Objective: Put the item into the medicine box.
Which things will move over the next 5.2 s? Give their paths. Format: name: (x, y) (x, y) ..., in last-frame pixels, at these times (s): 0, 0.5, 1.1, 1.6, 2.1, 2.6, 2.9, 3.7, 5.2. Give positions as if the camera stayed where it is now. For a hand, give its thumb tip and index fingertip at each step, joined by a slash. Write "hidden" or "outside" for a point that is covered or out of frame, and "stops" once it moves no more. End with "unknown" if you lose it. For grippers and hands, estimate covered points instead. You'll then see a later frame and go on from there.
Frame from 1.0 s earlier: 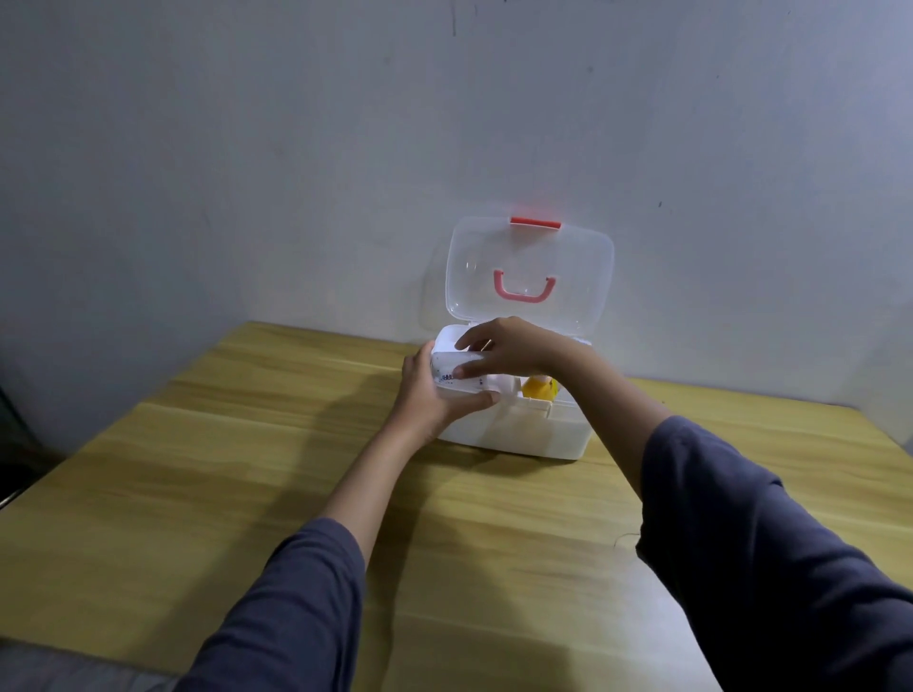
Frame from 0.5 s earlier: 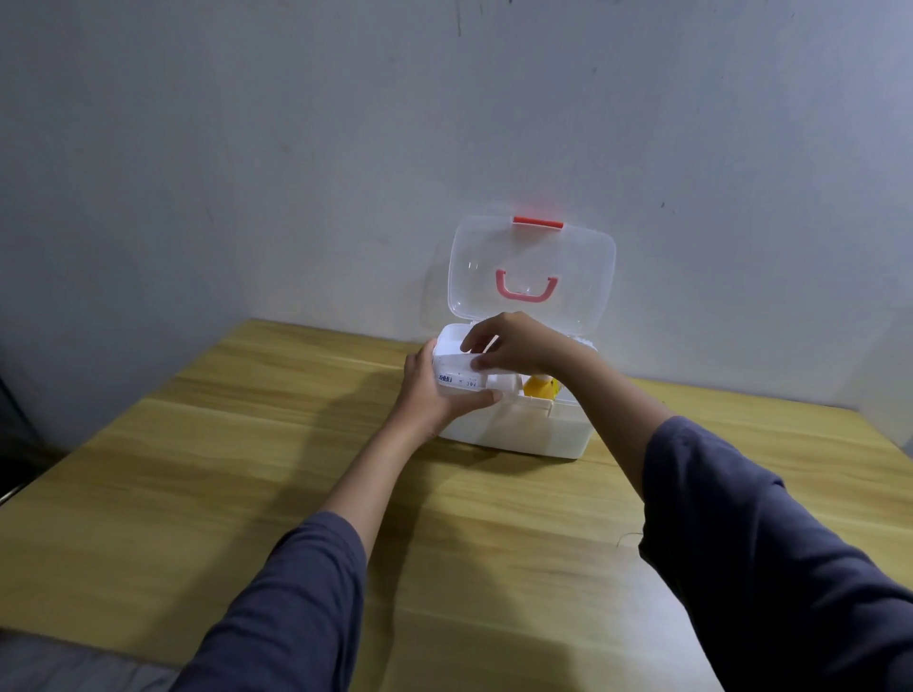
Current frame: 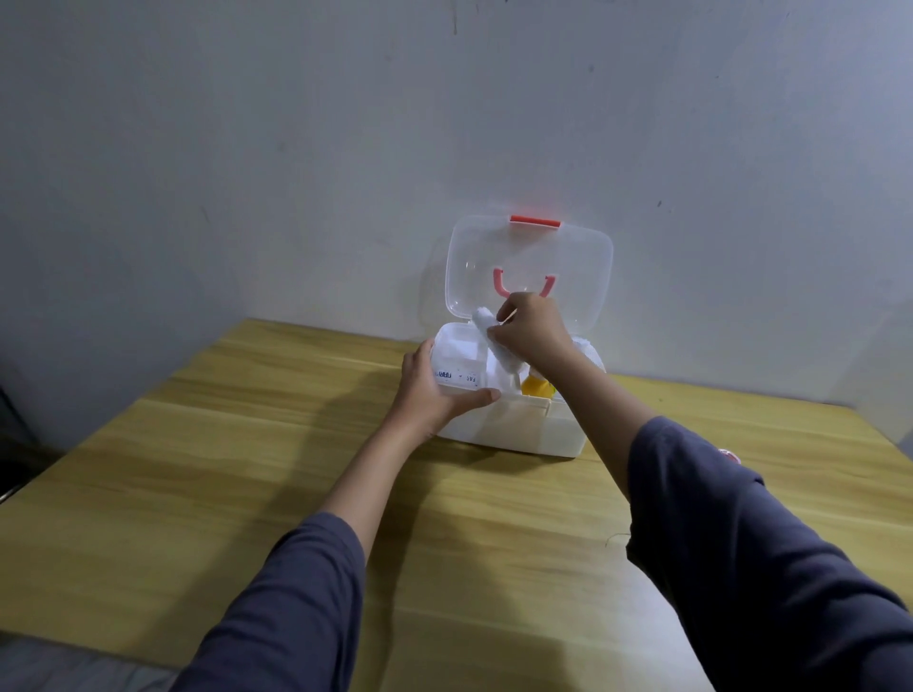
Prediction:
white gauze roll: (496, 340) (499, 361) (508, 366) stops
pair of red and white tape rolls: (729, 455) (729, 455) (729, 455) (729, 455) (729, 455) (693, 446) (674, 341) (450, 337) (458, 344)
right hand: (493, 326)/(502, 327) (489, 355)/(501, 334) (511, 342)/(524, 343) (684, 447)/(707, 418) (619, 463)/(634, 417) (627, 440)/(627, 416) (607, 342)/(610, 316) (450, 347)/(467, 329) (459, 354)/(474, 341)

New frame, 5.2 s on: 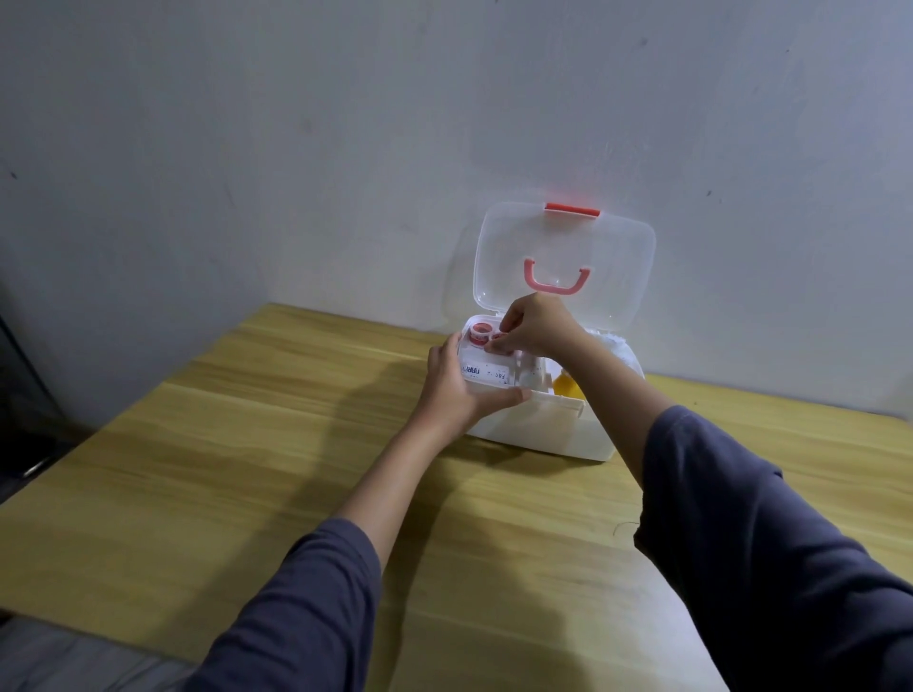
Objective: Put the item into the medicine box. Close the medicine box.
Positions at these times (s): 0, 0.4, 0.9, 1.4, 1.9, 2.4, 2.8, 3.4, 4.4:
translucent medicine box with red handle and latch: (545, 397) (545, 397) (545, 397) (550, 395) (557, 384) (557, 385) (555, 386) (557, 385) (612, 357)
left hand: (525, 391)/(471, 327) (525, 390)/(472, 327) (529, 397)/(480, 329) (531, 399)/(483, 335) (538, 400)/(492, 338) (528, 382)/(495, 339) (525, 383)/(496, 338) (526, 384)/(497, 337) (578, 348)/(531, 305)
right hand: (486, 348)/(502, 335) (495, 334)/(504, 319) (637, 202)/(636, 210) (649, 237)/(644, 239) (634, 371)/(646, 339) (617, 372)/(647, 340) (592, 399)/(644, 337) (583, 406)/(640, 345) (641, 376)/(684, 333)

